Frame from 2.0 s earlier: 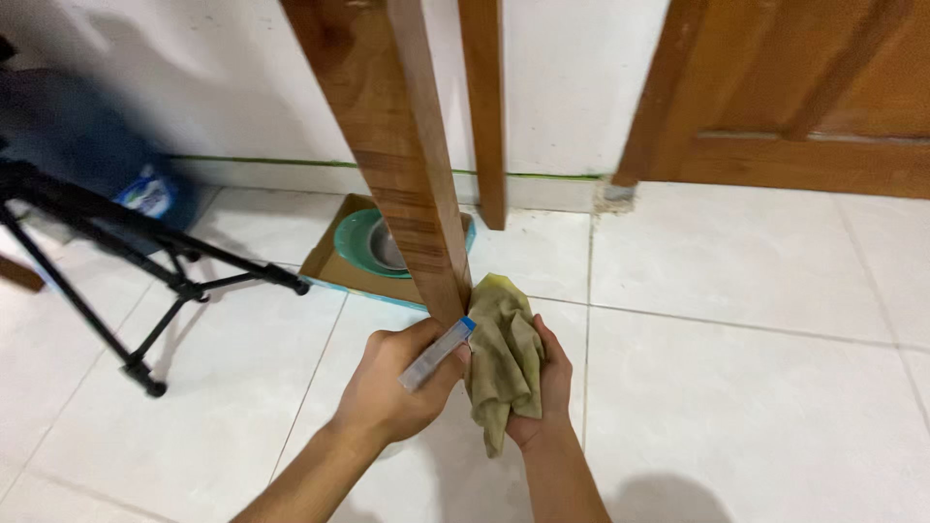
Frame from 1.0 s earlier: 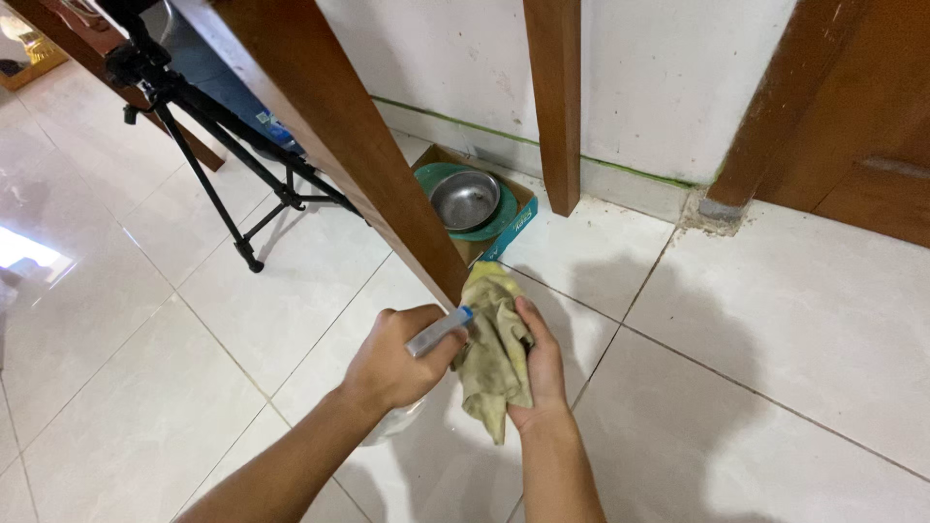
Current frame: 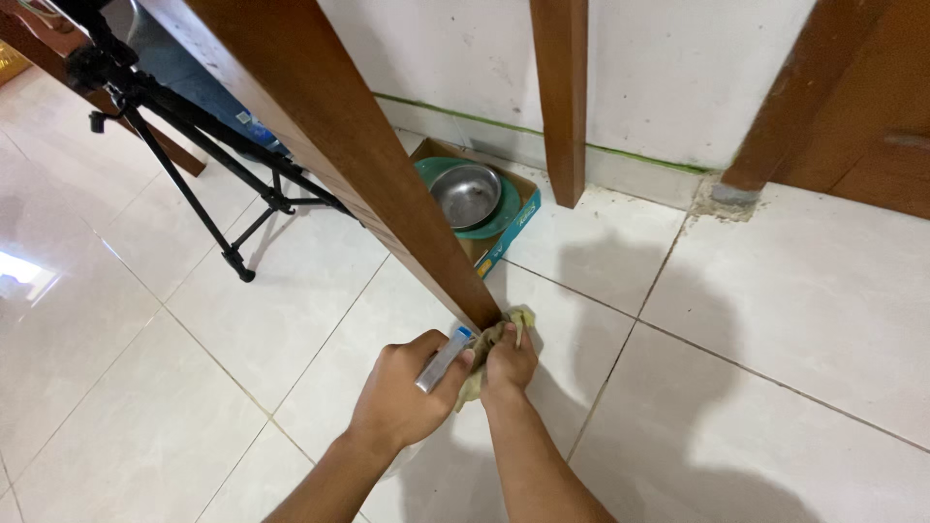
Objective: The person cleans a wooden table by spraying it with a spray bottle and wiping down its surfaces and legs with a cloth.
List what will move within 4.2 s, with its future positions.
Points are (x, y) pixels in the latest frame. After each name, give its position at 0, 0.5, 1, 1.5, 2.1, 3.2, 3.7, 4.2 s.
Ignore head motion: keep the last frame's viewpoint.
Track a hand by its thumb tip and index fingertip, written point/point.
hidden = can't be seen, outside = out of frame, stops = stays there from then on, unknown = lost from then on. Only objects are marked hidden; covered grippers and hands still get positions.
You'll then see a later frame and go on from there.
clear spray bottle with blue nozzle: (433, 375) (389, 385) (406, 353) (377, 363) (353, 345) (257, 312) (186, 252) (76, 183)
yellow-green cloth: (491, 352) (477, 331) (493, 286) (460, 277) (465, 249) (436, 287) (409, 268) (384, 246)
left hand: (464, 358)/(454, 365) (422, 358)/(420, 363) (445, 321)/(436, 330) (404, 293)/(403, 313) (401, 265)/(393, 271) (291, 189)/(306, 216) (189, 98)/(226, 145) outside/(119, 40)
right hand: (512, 323)/(506, 314) (486, 321)/(499, 300) (477, 307)/(483, 280) (463, 272)/(477, 252) (456, 241)/(479, 213) (467, 242)/(482, 224) (440, 215)/(468, 182) (420, 188)/(443, 151)

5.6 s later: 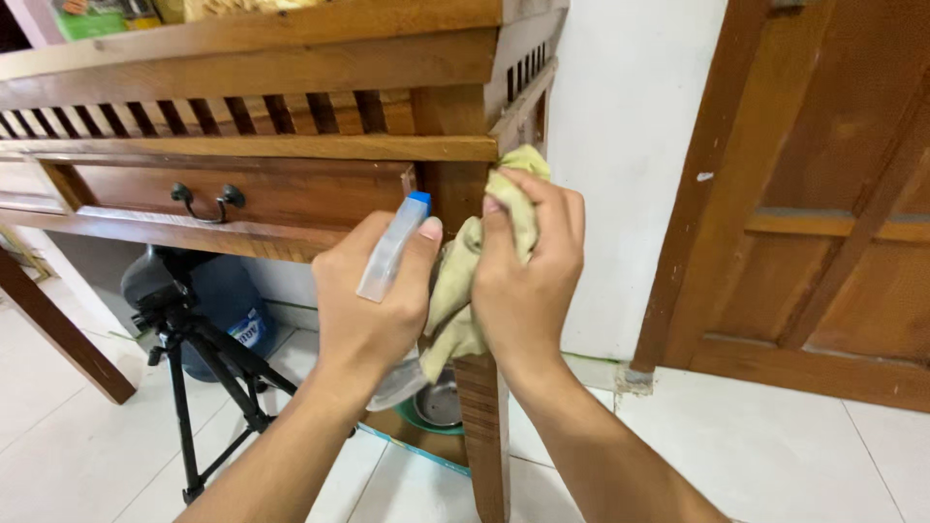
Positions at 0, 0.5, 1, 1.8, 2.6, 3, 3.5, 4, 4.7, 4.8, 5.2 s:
clear spray bottle with blue nozzle: (392, 298) (433, 322) (507, 351) (578, 287) (599, 215) (633, 172) (624, 151) (622, 136) (599, 51) (596, 49) (586, 41)
yellow-green cloth: (477, 261) (480, 368) (516, 290) (558, 212) (601, 166) (609, 158) (598, 154) (600, 148) (603, 74) (600, 75) (593, 69)
left hand: (430, 223)/(425, 249) (444, 269)/(435, 284) (500, 306)/(492, 322) (564, 245)/(541, 245) (595, 164)/(559, 187) (614, 129)/(601, 150) (614, 115)/(602, 135) (616, 103)/(601, 119) (606, 24)/(584, 34) (603, 23)/(581, 34) (593, 16)/(576, 37)
right hand: (496, 208)/(502, 185) (472, 397)/(478, 367) (515, 274)/(500, 242) (556, 169)/(525, 166) (595, 129)/(565, 124) (605, 123)/(574, 121) (597, 122)/(574, 124) (599, 117)/(573, 119) (606, 46)/(582, 48) (602, 46)/(580, 49) (597, 39)/(574, 44)

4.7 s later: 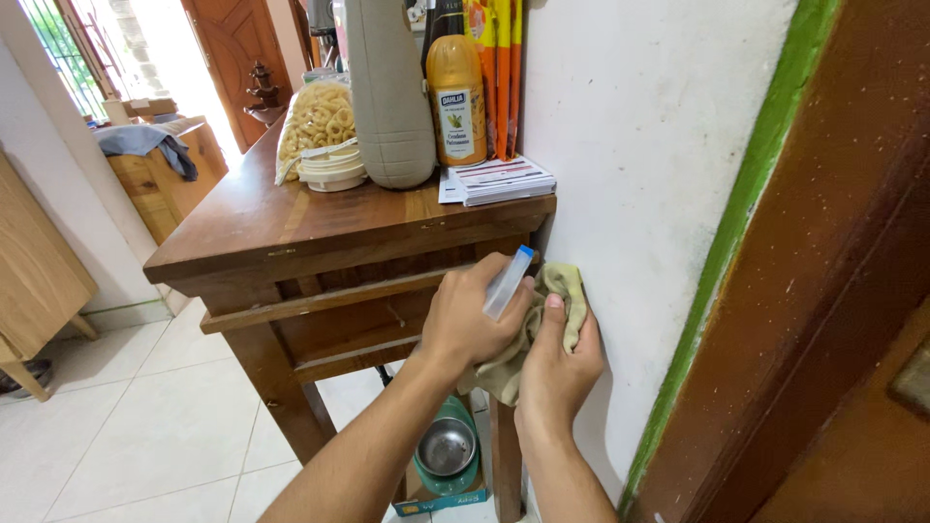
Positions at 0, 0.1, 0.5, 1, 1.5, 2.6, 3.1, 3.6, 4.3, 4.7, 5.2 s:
clear spray bottle with blue nozzle: (497, 302) (499, 298) (485, 284) (391, 318) (230, 337) (385, 302) (420, 281) (351, 268) stops
yellow-green cloth: (538, 323) (537, 321) (527, 311) (476, 303) (318, 315) (508, 260) (458, 278) (442, 296) (457, 276) stops
left hand: (530, 280)/(519, 273) (529, 278)/(518, 270) (511, 265)/(495, 272) (419, 280)/(411, 288) (246, 303)/(245, 315) (461, 267)/(434, 288) (444, 280)/(448, 261) (424, 215)/(420, 232) (422, 216)/(412, 238) stops
right hand: (555, 298)/(560, 279) (554, 295)/(559, 278) (545, 285)/(553, 269) (506, 271)/(503, 260) (328, 289)/(351, 269) (501, 245)/(493, 244) (476, 243)/(478, 225) (463, 253)/(476, 228) (490, 231)/(498, 213) (500, 251)/(508, 231) (496, 245)/(506, 238)

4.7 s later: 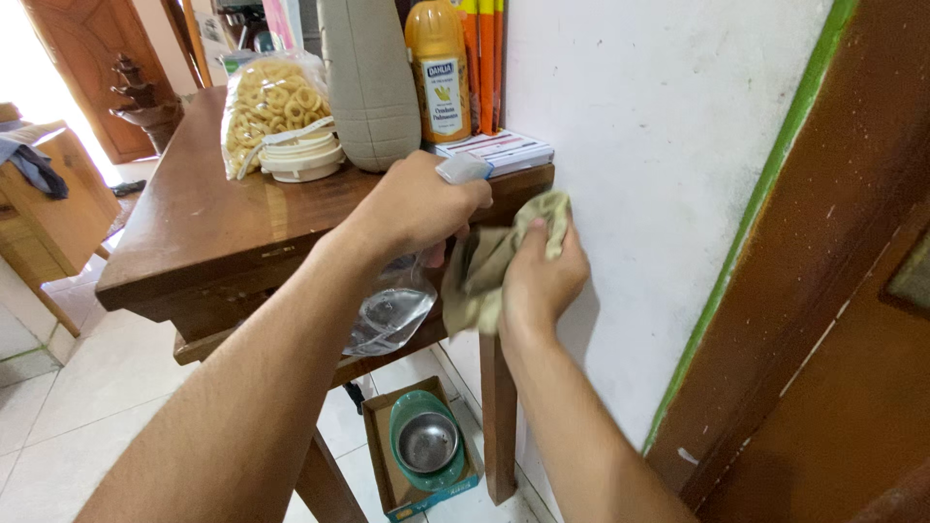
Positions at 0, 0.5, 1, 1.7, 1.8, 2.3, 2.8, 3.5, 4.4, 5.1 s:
clear spray bottle with blue nozzle: (410, 264) (406, 266) (411, 264) (409, 266) (407, 266) (402, 273) (269, 336) (200, 345) (47, 403) (8, 462)
yellow-green cloth: (494, 266) (494, 264) (494, 269) (483, 250) (474, 267) (463, 261) (416, 305) (346, 319) (241, 349) (206, 366)
left hand: (476, 196)/(463, 220) (479, 195)/(462, 223) (482, 197)/(468, 227) (485, 200)/(462, 237) (489, 200)/(463, 237) (480, 207)/(466, 236) (365, 250)/(354, 270) (294, 263)/(284, 287) (157, 300)/(158, 315) (59, 365)/(73, 376)
right hand: (536, 229)/(539, 209) (530, 224)/(535, 216) (534, 227)/(538, 224) (514, 216)/(515, 205) (504, 232)/(508, 208) (476, 226)/(481, 215) (448, 256)/(464, 238) (376, 283)/(401, 244) (272, 310)/(298, 274) (236, 324)/(272, 282)

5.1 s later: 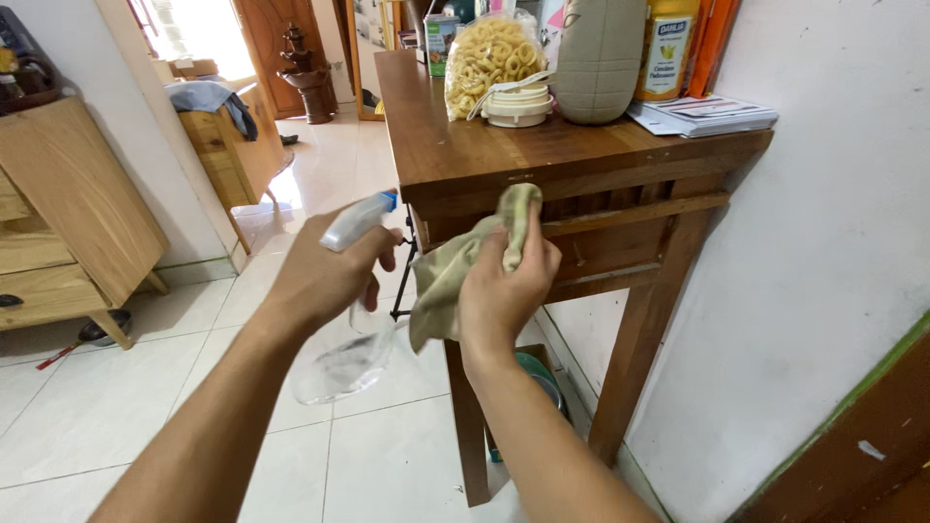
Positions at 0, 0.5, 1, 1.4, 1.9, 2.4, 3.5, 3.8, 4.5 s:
clear spray bottle with blue nozzle: (352, 305) (353, 332) (365, 324) (357, 320) (367, 323) (399, 308) (517, 297) (589, 289) (603, 333)
yellow-green cloth: (465, 264) (449, 262) (454, 258) (422, 218) (442, 226) (470, 229) (608, 220) (652, 213) (680, 282)
left hand: (394, 236)/(389, 250) (388, 268)/(398, 279) (385, 259)/(401, 243) (372, 257)/(383, 249) (394, 263)/(404, 262) (435, 262)/(441, 258) (569, 265)/(561, 185) (639, 259)/(625, 182) (652, 294)/(635, 305)
right hand: (497, 230)/(525, 199) (464, 224)/(485, 200) (470, 230)/(492, 204) (426, 242)/(393, 221) (435, 248)/(420, 220) (454, 243)/(453, 217) (607, 213)/(607, 192) (653, 206)/(657, 183) (706, 252)/(719, 225)

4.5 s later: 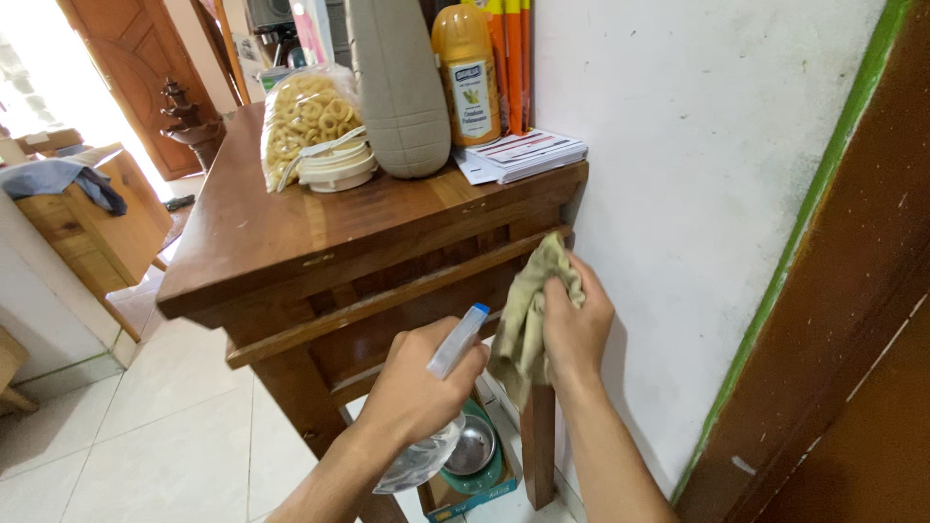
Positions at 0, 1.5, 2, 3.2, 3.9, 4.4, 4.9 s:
clear spray bottle with blue nozzle: (436, 400) (301, 437) (389, 421) (544, 336) (524, 314) (438, 299) (405, 268)
yellow-green cloth: (535, 311) (401, 424) (479, 373) (597, 324) (580, 267) (551, 258) (550, 266)
left hand: (480, 348)/(472, 358) (329, 373)/(327, 390) (416, 350)/(405, 370) (576, 284)/(557, 301) (557, 262)/(531, 282) (494, 240)/(468, 257) (465, 203)/(440, 217)
right hand: (552, 277)/(563, 246) (403, 370)/(408, 335) (487, 321)/(488, 290) (616, 281)/(624, 255) (597, 234)/(613, 203) (544, 222)/(552, 196) (551, 224)/(561, 191)

